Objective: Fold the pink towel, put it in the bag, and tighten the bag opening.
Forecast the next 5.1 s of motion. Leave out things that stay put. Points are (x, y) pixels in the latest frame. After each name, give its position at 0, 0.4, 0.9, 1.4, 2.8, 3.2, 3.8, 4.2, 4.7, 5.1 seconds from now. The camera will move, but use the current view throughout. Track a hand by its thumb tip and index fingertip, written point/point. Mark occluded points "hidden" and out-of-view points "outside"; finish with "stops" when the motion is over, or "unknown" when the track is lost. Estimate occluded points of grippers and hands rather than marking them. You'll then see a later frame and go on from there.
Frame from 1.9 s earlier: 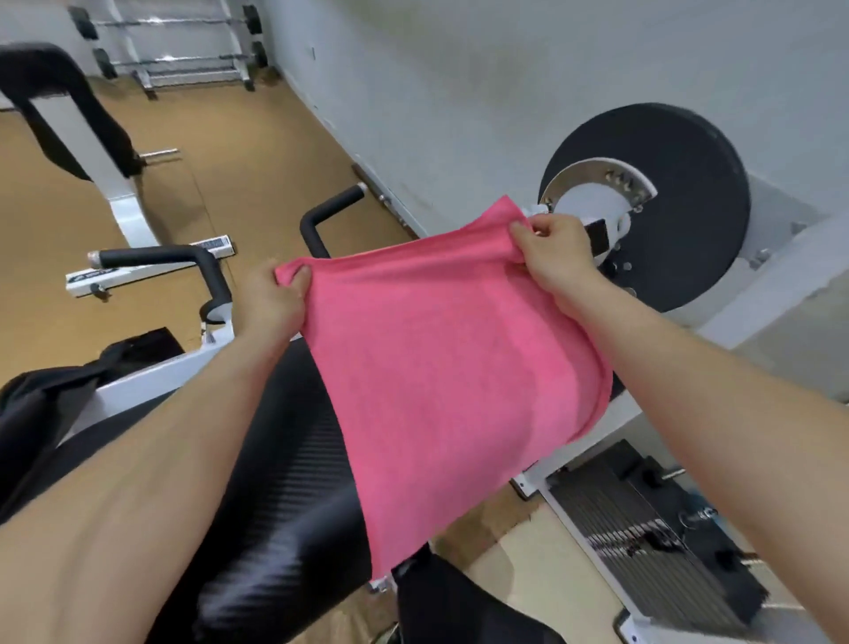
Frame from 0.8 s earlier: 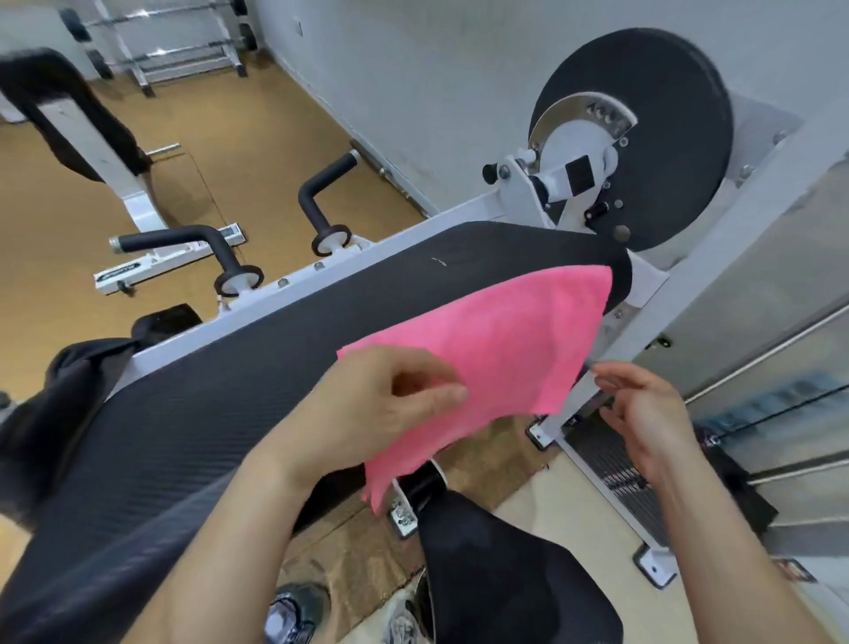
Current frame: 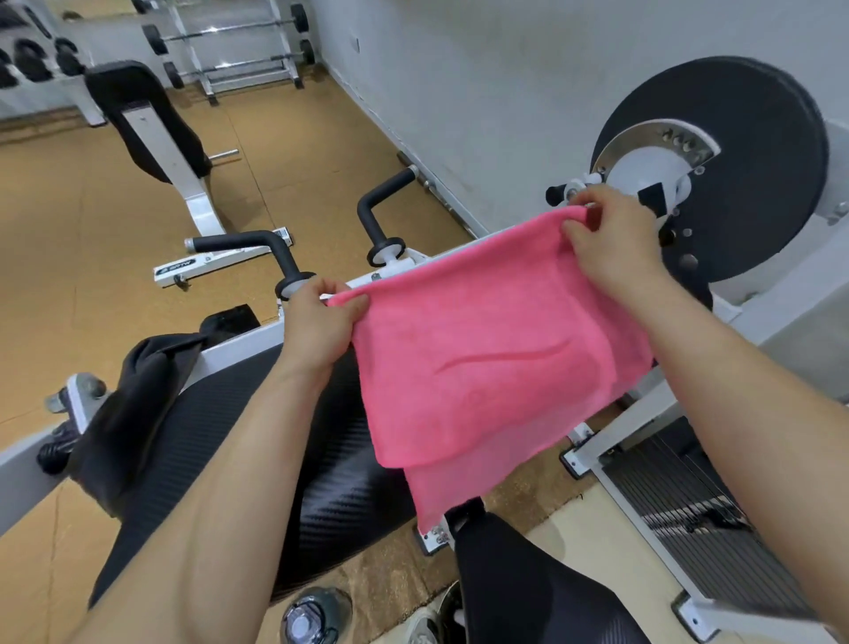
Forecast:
pink towel: (484, 352) (470, 366) (467, 379) (480, 385) (520, 376) (545, 439) (568, 438) (580, 441) (586, 435) (636, 388)
left hand: (363, 297)/(353, 295) (452, 409)/(447, 392) (435, 389)/(436, 391) (383, 365)/(387, 348) (551, 440)/(573, 469) (640, 397)/(645, 394) (701, 394)/(691, 397) (719, 397)/(722, 396) (733, 388)/(721, 384) (593, 306)/(567, 292)
right hand: (568, 218)/(571, 201) (532, 301)/(525, 276) (564, 349)/(538, 342) (600, 281)/(568, 278) (621, 395)/(617, 399) (611, 453)/(609, 414) (672, 451)/(648, 430) (676, 414)/(664, 391) (718, 398)/(673, 397) outside/(844, 335)

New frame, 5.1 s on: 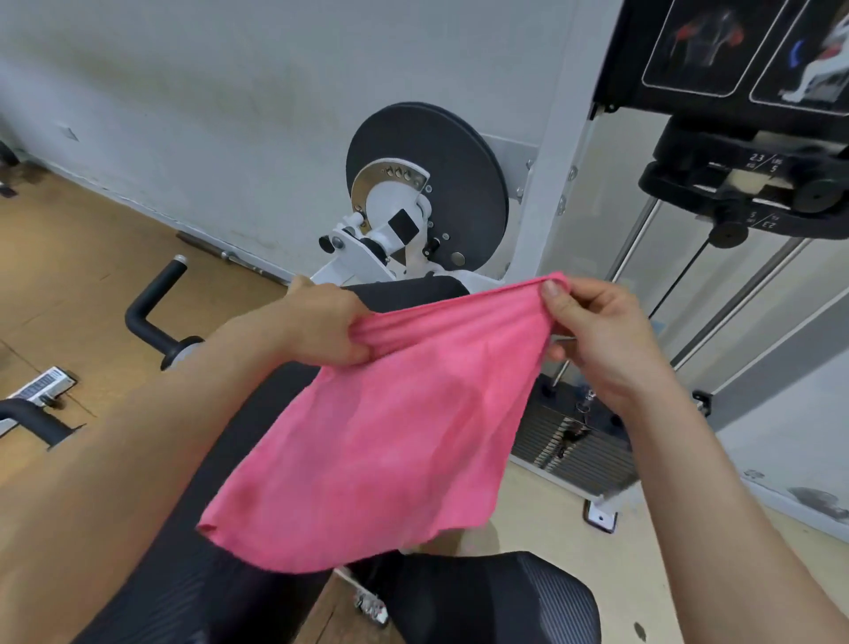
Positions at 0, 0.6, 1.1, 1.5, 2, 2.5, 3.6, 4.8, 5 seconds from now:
pink towel: (405, 418) (569, 330) (430, 398) (329, 408) (233, 389) (253, 393) (266, 391) (245, 403) (249, 395)
left hand: (376, 343)/(350, 341) (474, 338)/(444, 358) (281, 410)/(280, 401) (132, 429)/(130, 446) (74, 412)/(79, 411) (158, 477)/(147, 471) (191, 506)/(202, 488) (195, 488)/(220, 448) (182, 460)/(204, 455)
right hand: (538, 287)/(525, 302) (699, 228)/(682, 225) (457, 212)/(461, 212) (286, 259)/(295, 259) (254, 266)/(246, 263) (352, 291)/(335, 296) (369, 307)/(353, 317) (315, 396)/(303, 367) (310, 403)/(294, 366)

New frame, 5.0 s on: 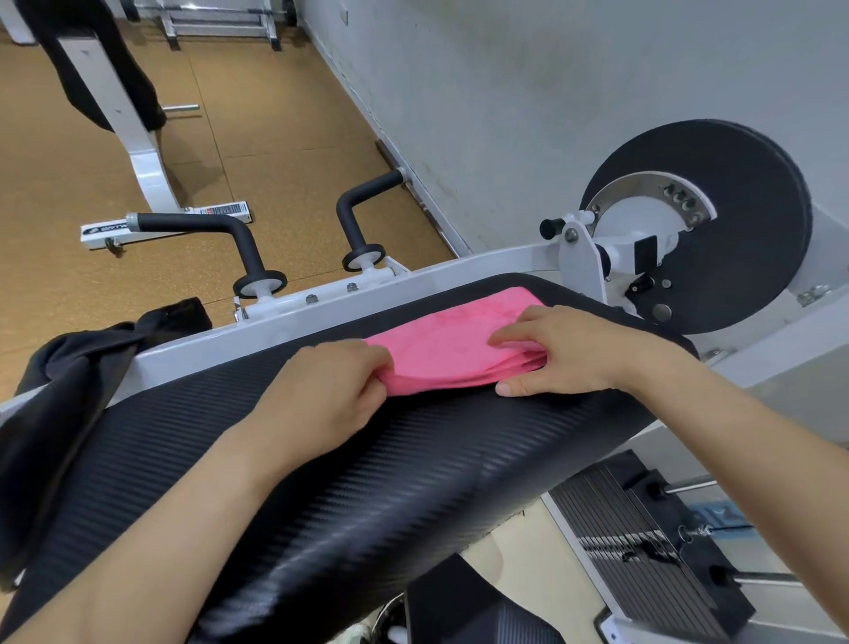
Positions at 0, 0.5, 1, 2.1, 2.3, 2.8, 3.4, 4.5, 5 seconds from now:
pink towel: (448, 345) (515, 342) (517, 413) (544, 408) (610, 412) (649, 425) (830, 533) outside outside
left hand: (379, 371)/(389, 375) (354, 218)/(401, 198) (443, 322)/(416, 350) (449, 339)/(473, 298) (535, 336)/(567, 296) (653, 362)/(626, 349) (763, 461)/(784, 453) outside outside
right hand: (499, 388)/(486, 337) (693, 340)/(679, 327) (654, 429)/(618, 426) (651, 443)/(653, 419) (666, 376)/(687, 333) (647, 367)/(667, 304) (846, 461)/(832, 368) outside outside

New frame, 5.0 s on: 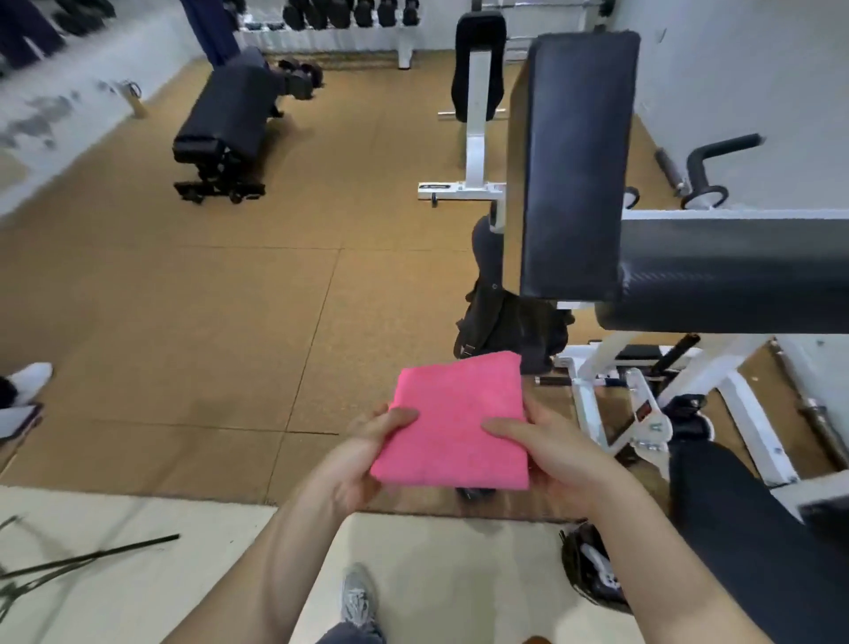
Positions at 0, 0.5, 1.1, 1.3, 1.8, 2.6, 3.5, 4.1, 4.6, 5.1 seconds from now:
pink towel: (458, 422) (326, 357) (353, 227) (374, 181) (421, 144) (523, 183) (500, 234) (526, 216) (514, 203) (528, 224)
dark canvas drawstring backpack: (511, 325) (511, 325) (511, 325) (511, 325) (511, 325) (511, 325) (488, 311) (501, 247) (513, 244) (510, 228)
left hand: (423, 417)/(422, 418) (253, 360)/(243, 339) (324, 187)/(308, 173) (356, 145)/(352, 128) (414, 80)/(424, 95) (520, 135)/(536, 131) (533, 216)/(533, 231) (564, 154)/(558, 152) (570, 142)/(562, 144) (578, 116)/(567, 124)
right hand: (477, 419)/(482, 386) (324, 333)/(322, 326) (367, 201)/(352, 190) (338, 152)/(369, 117) (404, 99)/(406, 98) (535, 123)/(545, 112) (519, 173)/(516, 182) (529, 157)/(540, 164) (531, 151)/(531, 159) (530, 171)/(532, 180)

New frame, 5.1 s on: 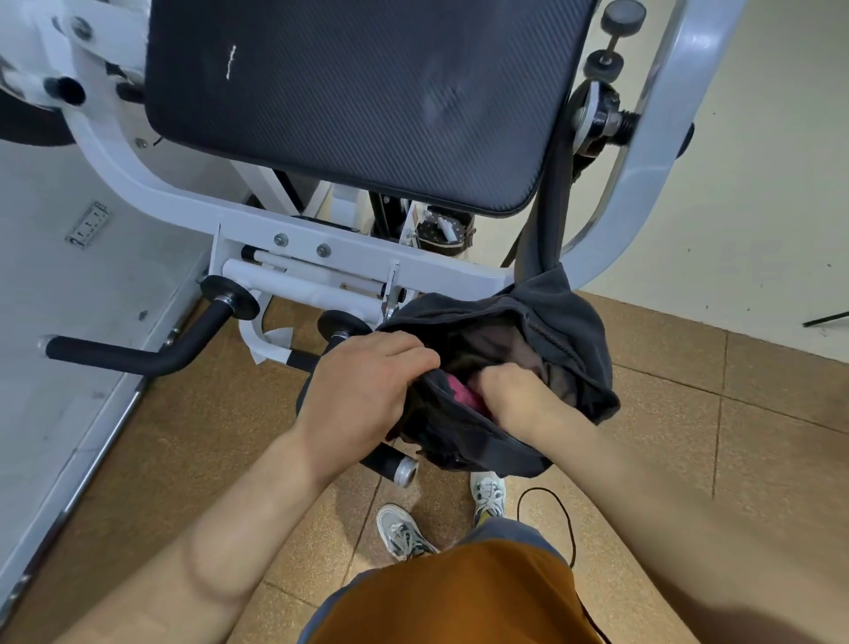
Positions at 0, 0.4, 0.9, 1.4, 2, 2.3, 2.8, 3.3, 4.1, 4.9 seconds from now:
pink towel: (463, 393) (526, 383) (526, 383) (526, 383) (526, 383) (526, 383) (526, 383) hidden hidden hidden
dark canvas drawstring backpack: (504, 378) (505, 374) (541, 367) (590, 364) (576, 357) (573, 346) (528, 366) (528, 374) (525, 346) (536, 348)
left hand: (403, 369)/(434, 363) (428, 353)/(439, 356) (484, 340)/(458, 350) (520, 403)/(500, 398) (565, 364)/(553, 373) (535, 390)/(553, 421) (514, 504)/(515, 541) (482, 569)/(463, 626) (537, 412)/(524, 434) (495, 363)/(492, 399)
right hand: (482, 396)/(474, 395) (534, 441)/(549, 447) (613, 393)/(616, 394) (662, 370)/(663, 370) (661, 347)/(646, 361) (645, 371)/(653, 379) (499, 437)/(495, 459) (493, 371)/(516, 371) (504, 354)/(505, 375) (522, 420)/(560, 358)

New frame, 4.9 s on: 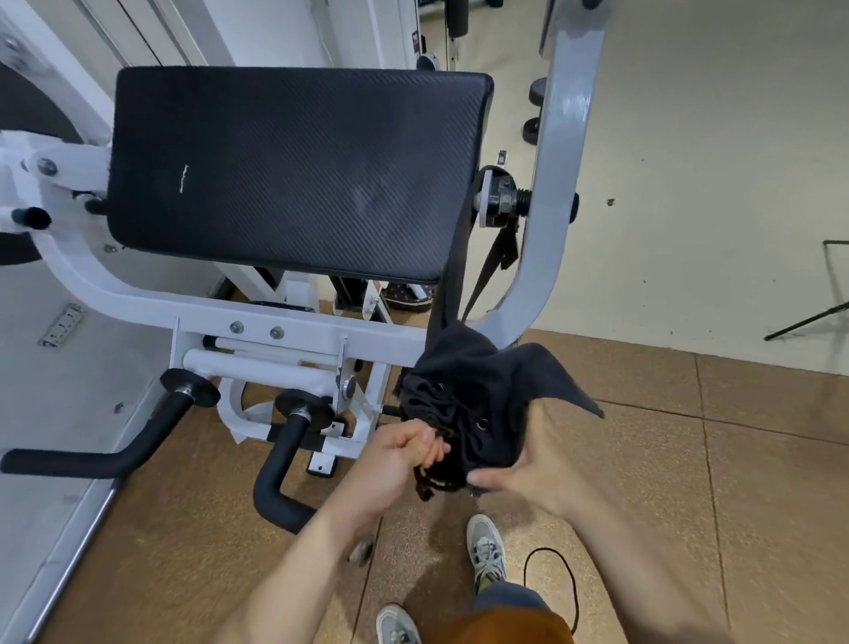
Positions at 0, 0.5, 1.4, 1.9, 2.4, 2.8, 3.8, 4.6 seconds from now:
dark canvas drawstring backpack: (475, 405) (432, 423) (499, 414) (347, 407) (347, 398) (359, 412) (310, 415) (316, 412)
left hand: (431, 427)/(427, 464) (455, 509)/(400, 461) (450, 384)/(419, 386) (279, 407)/(288, 352) (466, 396)/(468, 351) (253, 302)/(239, 287) (397, 450)/(394, 493) (368, 460)/(386, 467)
right hand: (466, 479)/(501, 411) (450, 388)/(461, 367) (553, 285)/(567, 250) (518, 359)/(510, 352) (584, 348)/(586, 329) (468, 307)/(464, 303) (414, 496)/(382, 451) (373, 456)/(364, 447)

